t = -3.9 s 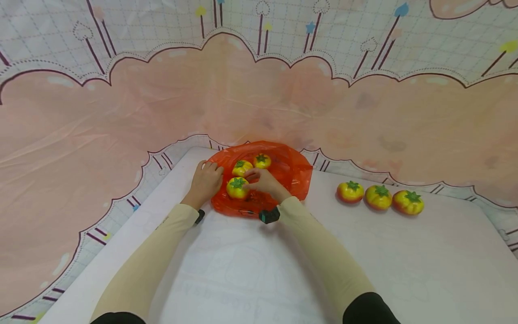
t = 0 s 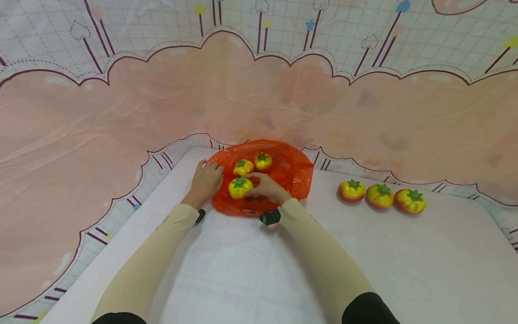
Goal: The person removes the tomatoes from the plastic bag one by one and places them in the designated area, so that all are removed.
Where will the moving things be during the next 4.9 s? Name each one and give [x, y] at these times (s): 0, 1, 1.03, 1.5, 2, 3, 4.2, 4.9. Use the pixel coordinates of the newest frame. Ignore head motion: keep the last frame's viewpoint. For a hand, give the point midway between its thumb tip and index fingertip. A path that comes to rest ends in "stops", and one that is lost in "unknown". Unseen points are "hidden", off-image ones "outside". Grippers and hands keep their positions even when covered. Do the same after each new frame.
yellow-red tomato: [240, 188] [239, 187] [239, 187] [240, 187] [240, 186] [243, 180] [254, 175] [264, 168]
right hand: [239, 186] [239, 186] [239, 186] [240, 184] [240, 183] [243, 177] [254, 172] [265, 166]

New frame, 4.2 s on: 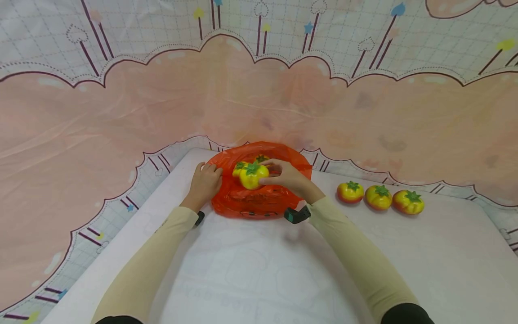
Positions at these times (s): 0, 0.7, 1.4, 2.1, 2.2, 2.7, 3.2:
yellow-red tomato: [254, 176] [264, 169] [280, 164] [303, 164] [307, 164] [326, 164] [344, 163]
right hand: [254, 173] [264, 167] [283, 163] [305, 163] [309, 162] [328, 162] [348, 161]

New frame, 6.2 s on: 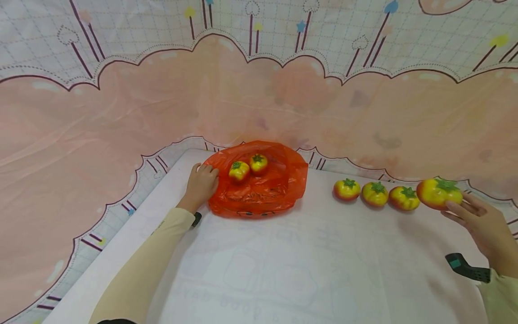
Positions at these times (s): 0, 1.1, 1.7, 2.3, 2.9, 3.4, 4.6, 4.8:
yellow-red tomato: [439, 194] [450, 194] [452, 196] [450, 202] [444, 207] [442, 212] stops
right hand: [445, 196] [455, 196] [458, 198] [456, 203] [451, 207] [450, 212] unknown

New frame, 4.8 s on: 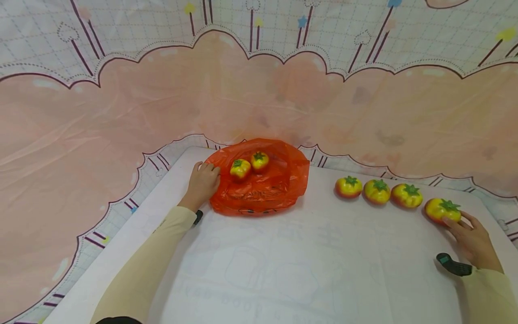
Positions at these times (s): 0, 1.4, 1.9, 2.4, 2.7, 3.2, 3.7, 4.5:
right hand: [449, 212] [460, 213] [469, 212] [466, 204] [456, 195] [436, 178] [416, 165] [382, 145]

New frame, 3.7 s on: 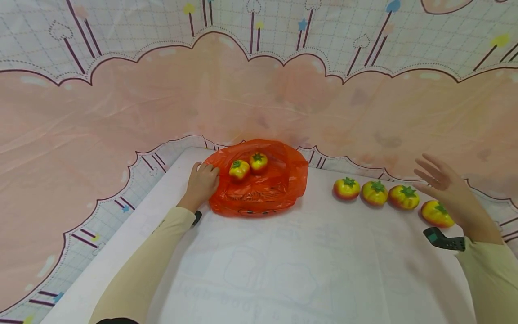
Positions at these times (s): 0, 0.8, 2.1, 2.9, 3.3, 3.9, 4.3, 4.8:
right hand: [414, 167] [380, 147] [284, 137] [258, 149] [255, 152] [257, 156] [257, 159] [257, 161]

